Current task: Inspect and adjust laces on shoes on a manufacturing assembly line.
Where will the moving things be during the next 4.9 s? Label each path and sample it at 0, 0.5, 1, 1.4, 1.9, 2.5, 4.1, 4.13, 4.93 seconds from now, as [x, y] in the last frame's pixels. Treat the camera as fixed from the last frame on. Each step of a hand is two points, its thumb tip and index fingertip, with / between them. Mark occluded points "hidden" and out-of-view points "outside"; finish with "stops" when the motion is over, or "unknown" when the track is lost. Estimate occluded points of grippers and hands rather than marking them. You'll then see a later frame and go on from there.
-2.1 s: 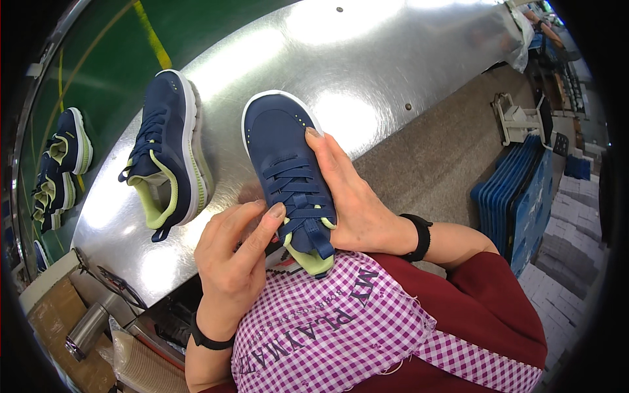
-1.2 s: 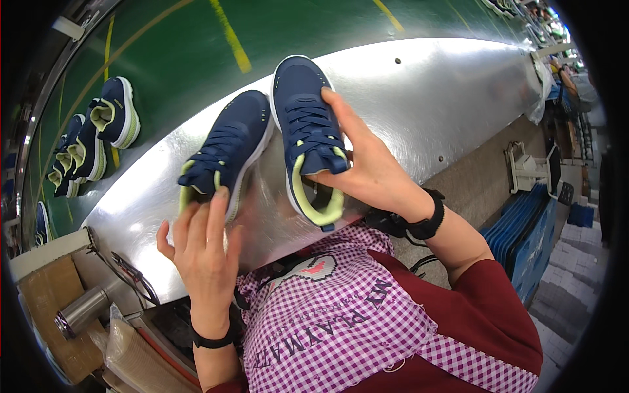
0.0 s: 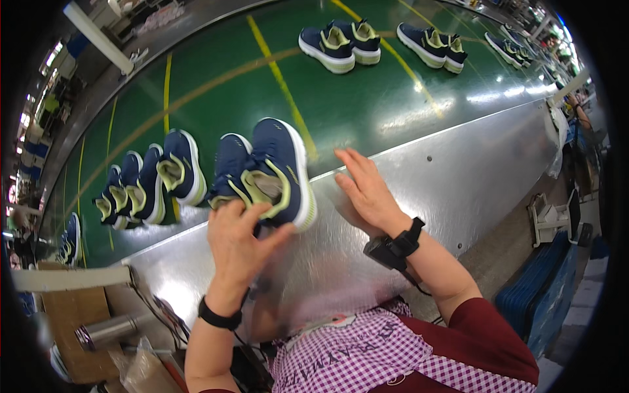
navy sneaker with lime lining: [279, 172] [243, 87] [251, 90] [251, 90] [251, 90] [251, 90] hidden hidden hidden
navy sneaker with lime lining: [231, 175] [208, 88] [210, 97] [210, 97] [210, 97] [210, 97] hidden hidden hidden
navy sneaker with lime lining: [183, 167] [183, 167] [183, 167] [192, 161] [232, 253] [257, 259] [301, 298] [300, 298] [294, 295]
navy sneaker with lime lining: [149, 185] [149, 185] [149, 185] [158, 175] [187, 265] [208, 294] stops
left hand: [285, 228]/[263, 207] [238, 125]/[230, 105] [153, 217]/[151, 193] [205, 193]/[189, 177] [259, 297]/[244, 283] [296, 304]/[282, 283] [276, 313]/[275, 295] [276, 312]/[275, 294] [263, 325]/[275, 305]
right hand: [336, 183]/[336, 154] [339, 186]/[339, 162] [343, 178]/[340, 167] [337, 168]/[332, 164] [334, 158]/[329, 156] [328, 168]/[325, 158] [265, 267]/[248, 234] [266, 267]/[249, 233] [259, 266]/[245, 233]

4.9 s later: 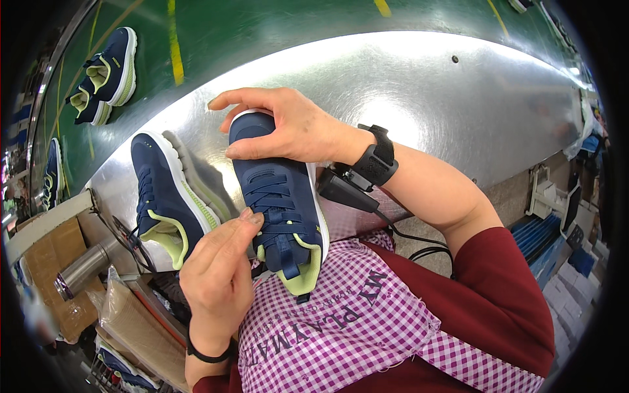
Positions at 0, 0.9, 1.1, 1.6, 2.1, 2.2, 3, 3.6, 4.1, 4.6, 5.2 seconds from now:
navy sneaker with lime lining: [277, 201] [265, 207] [264, 209] [254, 210] [254, 209] [253, 209] [239, 207] [239, 201] [259, 197] [262, 195] [253, 201]
left hand: [235, 242]/[250, 215] [228, 239]/[216, 218] [230, 241]/[220, 218] [219, 247]/[218, 228] [259, 281]/[201, 212] [273, 266]/[204, 194] [280, 222]/[206, 166] [283, 219]/[217, 166] [289, 215]/[221, 163] [288, 217]/[223, 165] [281, 224]/[215, 172]
right hand: [231, 155]/[218, 111] [217, 160]/[204, 120] [217, 162]/[203, 123] [207, 166]/[198, 126] [205, 166]/[188, 120] [207, 166]/[190, 119] [259, 222]/[268, 211] [276, 229]/[257, 215] [306, 197]/[266, 171] [309, 248]/[284, 192] [300, 240]/[275, 199]

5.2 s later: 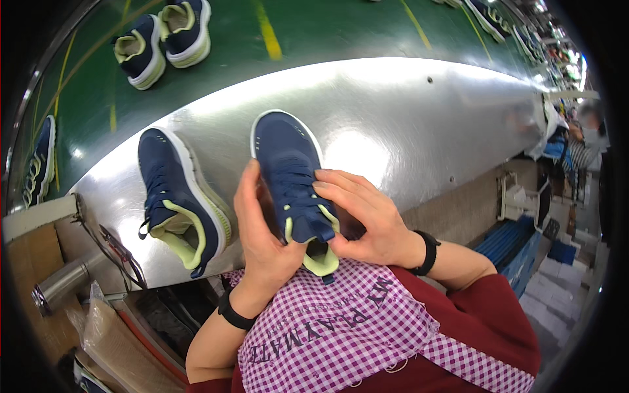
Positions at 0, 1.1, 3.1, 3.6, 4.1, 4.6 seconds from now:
navy sneaker with lime lining: [295, 192] [303, 131] [291, 118] stops
navy sneaker with lime lining: [181, 200] [192, 188] [204, 210] [211, 208] [202, 214] [192, 207]
left hand: [315, 218]/[251, 165] [209, 228]/[169, 190] [244, 249]/[200, 234] [241, 249]/[207, 229] [228, 242]/[187, 226] [203, 239]/[165, 216]
right hand: [330, 234]/[319, 188] [344, 148]/[341, 101] [281, 240]/[256, 223] [276, 235]/[257, 221] [275, 215]/[268, 213] [291, 211]/[261, 206]

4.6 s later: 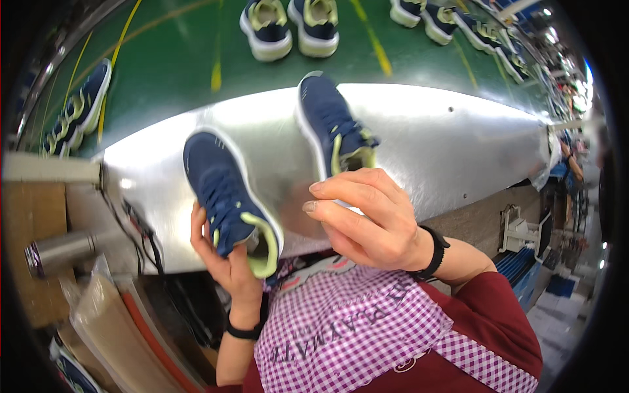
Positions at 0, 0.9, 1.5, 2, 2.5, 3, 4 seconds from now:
navy sneaker with lime lining: [334, 128] [334, 143] [242, 60] [215, 3] stops
navy sneaker with lime lining: [231, 201] [274, 154] [192, 60] [173, 24] stops
navy sneaker with lime lining: [314, 26] [314, 26] [314, 26] [314, 26] [341, 33] [439, 115] [439, 120]
navy sneaker with lime lining: [266, 29] [266, 29] [266, 29] [266, 29] [294, 50] [475, 141] [472, 147]
navy sneaker with lime lining: [90, 98] [90, 98] [90, 98] [90, 98] [90, 98] [90, 98] [111, 95]
navy sneaker with lime lining: [73, 120] [73, 120] [73, 120] [73, 120] [73, 120] [73, 120] [87, 109]
left hand: [236, 234]/[199, 207] [319, 250]/[307, 211] [222, 134]/[197, 107] [267, 39]/[271, 6] [348, 48]/[324, 32] [456, 177]/[460, 159] [110, 119]/[97, 116]
right hand: [335, 212]/[315, 202] [342, 74]/[332, 73] [334, 81]/[325, 79] [332, 80]/[323, 79] [310, 102]/[299, 101] [318, 93]/[309, 90] [342, 80]/[334, 77]

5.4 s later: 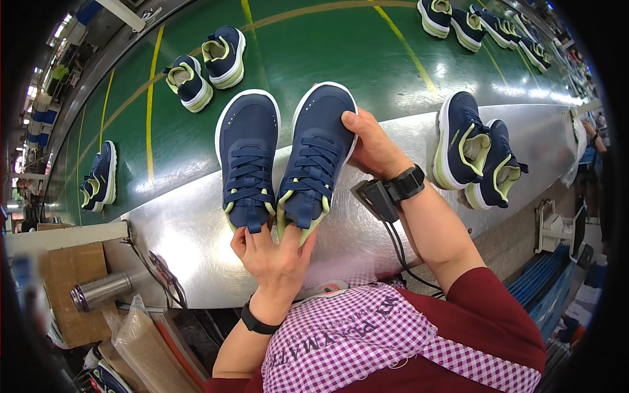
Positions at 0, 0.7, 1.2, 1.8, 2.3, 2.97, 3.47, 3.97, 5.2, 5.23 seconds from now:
navy sneaker with lime lining: [316, 157] [258, 182] [143, 120] [157, 111] stops
navy sneaker with lime lining: [249, 159] [204, 188] [116, 135] [132, 128] stops
navy sneaker with lime lining: [102, 174] [102, 174] [102, 174] [102, 174] [103, 161] [117, 154] [242, 214] [196, 223] [190, 232] [190, 231]
navy sneaker with lime lining: [90, 189] [90, 189] [90, 189] [90, 189] [93, 173] [82, 177] [111, 202] [159, 236] [156, 262] [156, 262]
left hand: [309, 227]/[294, 210] [264, 243]/[242, 241] [141, 144]/[128, 139] [117, 188]/[104, 188] [121, 183]/[112, 186] [96, 196]/[94, 193] [206, 261]/[177, 249] [220, 263]/[201, 261] [237, 269]/[221, 273] [237, 269]/[220, 273]
right hand: [341, 111]/[315, 109] [337, 110]/[318, 103] [330, 135]/[319, 119] [343, 140]/[330, 122] [341, 136]/[330, 121] [304, 131]/[292, 123] [296, 135]/[285, 125] [321, 125]/[311, 117] [329, 123]/[322, 113] [330, 123]/[322, 112]

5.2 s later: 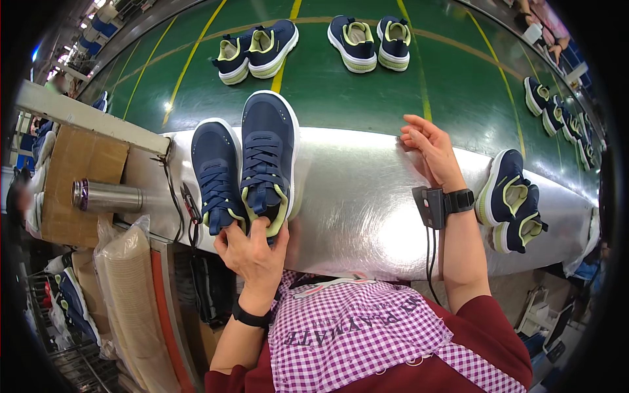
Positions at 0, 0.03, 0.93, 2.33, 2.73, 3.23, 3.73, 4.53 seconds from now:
navy sneaker with lime lining: [268, 162] [268, 162] [269, 157] [325, 187] [323, 189] [325, 189] stops
navy sneaker with lime lining: [218, 177] [218, 177] [217, 172] [233, 173] stops
left hand: [279, 223]/[263, 219] [279, 222]/[263, 219] [281, 217]/[263, 213] [344, 244]/[334, 221] [320, 216]/[289, 175] [316, 214]/[290, 179] [334, 206]/[327, 183] [303, 147]/[305, 139]
right hand: [410, 128]/[404, 118] [410, 128]/[404, 118] [411, 127]/[405, 116] [348, 209]/[336, 164] [347, 213]/[328, 174] [353, 213]/[341, 176] [348, 210]/[339, 170] [344, 250]/[334, 181]

